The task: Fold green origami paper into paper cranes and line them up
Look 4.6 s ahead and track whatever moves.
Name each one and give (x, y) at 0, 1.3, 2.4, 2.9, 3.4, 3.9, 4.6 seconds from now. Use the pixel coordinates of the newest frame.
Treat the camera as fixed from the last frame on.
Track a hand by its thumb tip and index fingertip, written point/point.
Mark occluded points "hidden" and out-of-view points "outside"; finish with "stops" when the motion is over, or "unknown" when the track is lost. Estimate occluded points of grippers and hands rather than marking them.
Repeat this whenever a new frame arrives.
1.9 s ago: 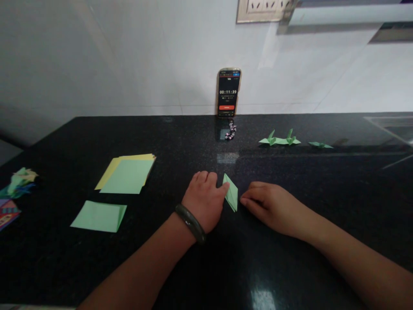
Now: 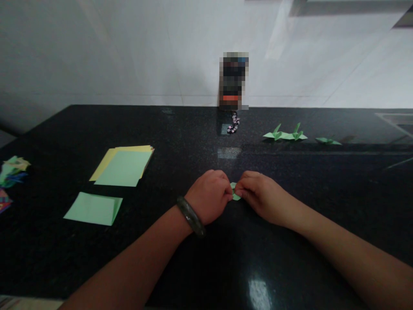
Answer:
left hand: (231, 194)/(232, 199) (227, 199)/(238, 197) (222, 206)/(233, 199) (223, 209)/(233, 200) (228, 200)/(229, 198) (230, 206)/(230, 212) (224, 197)/(227, 205)
right hand: (240, 191)/(238, 198) (240, 191)/(243, 194) (255, 203)/(244, 199) (245, 196)/(246, 192) (250, 192)/(247, 196) (241, 206)/(238, 211) (242, 199)/(242, 207)

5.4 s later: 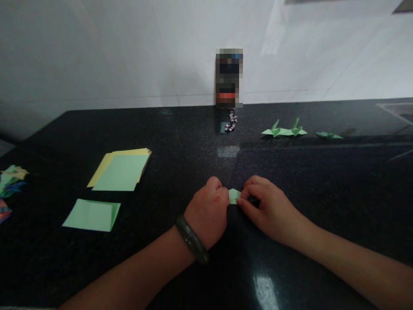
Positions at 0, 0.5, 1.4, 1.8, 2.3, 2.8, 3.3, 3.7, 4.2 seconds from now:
left hand: (223, 197)/(226, 205) (224, 198)/(227, 205) (222, 217)/(231, 206) (223, 216)/(232, 205) (230, 210)/(235, 196) (229, 209)/(234, 202) (227, 209)/(230, 211) (229, 203)/(226, 212) (223, 199)/(226, 206)
right hand: (242, 198)/(244, 206) (241, 200)/(244, 208) (241, 218)/(235, 207) (254, 212)/(251, 213) (246, 232)/(242, 227) (244, 216)/(240, 215) (242, 208)/(238, 210) (244, 207)/(239, 208) (242, 204)/(241, 211)

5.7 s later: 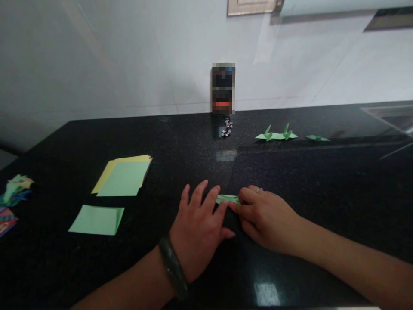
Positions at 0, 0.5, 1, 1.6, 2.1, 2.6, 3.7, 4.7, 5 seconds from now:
partly folded green origami paper: (229, 200) (233, 201) (229, 201) (228, 200) (231, 202) (239, 177) (239, 179) (235, 174) (236, 175)
left hand: (229, 222)/(227, 200) (241, 246)/(225, 202) (241, 236)/(229, 202) (244, 247)/(233, 205) (226, 196)/(224, 194) (240, 178)/(240, 181) (241, 184)/(243, 183) (236, 182)/(244, 179) (234, 184)/(244, 183)
right hand: (241, 218)/(231, 211) (248, 212)/(242, 209) (234, 210)/(231, 202) (235, 202)/(235, 207) (237, 200)/(237, 200) (241, 180)/(243, 179) (242, 181)/(243, 185) (242, 182)/(237, 189) (240, 183)/(236, 187)

